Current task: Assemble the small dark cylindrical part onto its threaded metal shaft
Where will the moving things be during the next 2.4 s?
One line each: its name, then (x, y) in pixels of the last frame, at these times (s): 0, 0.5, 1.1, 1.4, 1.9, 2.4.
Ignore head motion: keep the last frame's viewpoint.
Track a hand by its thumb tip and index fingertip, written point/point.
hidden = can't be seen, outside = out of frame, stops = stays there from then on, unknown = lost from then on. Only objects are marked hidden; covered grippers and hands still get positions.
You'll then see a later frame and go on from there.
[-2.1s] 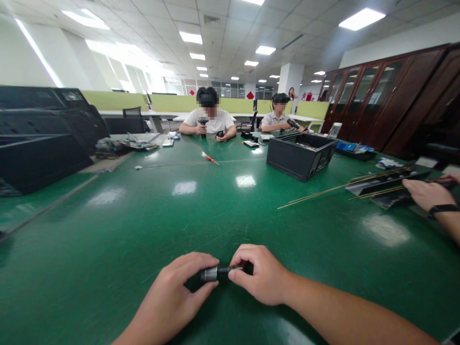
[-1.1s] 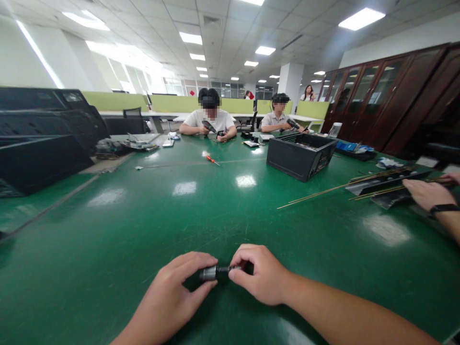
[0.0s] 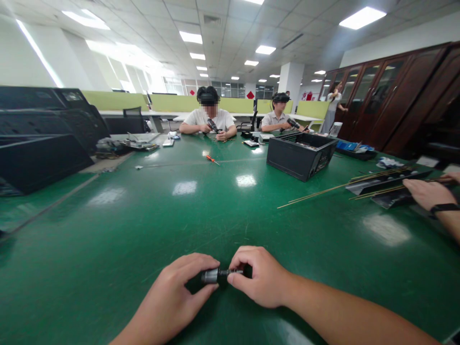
small dark and silver cylindrical part: (210, 276) (208, 273) (204, 271) (202, 270) stops
threaded metal shaft: (231, 272) (230, 269) (227, 266) stops
left hand: (213, 280)/(220, 271) (211, 278)/(218, 269) (208, 275)/(213, 265) (207, 273)/(212, 264) stops

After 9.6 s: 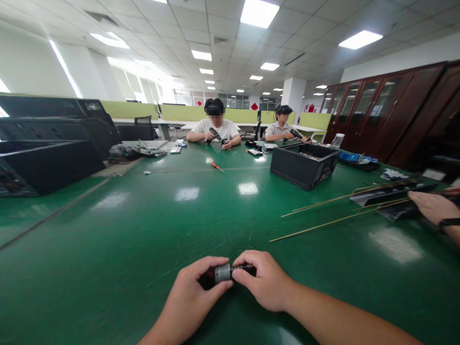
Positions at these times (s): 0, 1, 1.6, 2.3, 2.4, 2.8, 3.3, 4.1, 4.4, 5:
small dark and silver cylindrical part: (221, 273) (219, 273) (218, 272) (216, 271) (215, 271) (215, 270) (214, 266) (211, 264) stops
left hand: (227, 281)/(229, 265) (226, 280)/(227, 263) (225, 279)/(226, 263) (224, 278)/(224, 260) (224, 278)/(223, 260) (223, 277)/(223, 259) (221, 271)/(220, 256) (218, 269)/(216, 255) stops

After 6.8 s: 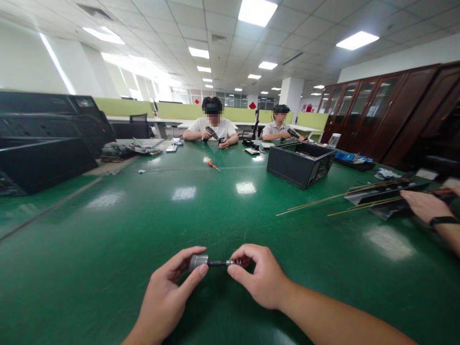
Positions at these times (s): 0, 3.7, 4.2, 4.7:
small dark and silver cylindrical part: (198, 262) hidden hidden (178, 273)
right hand: (229, 270)/(230, 268) outside outside (224, 298)/(217, 258)

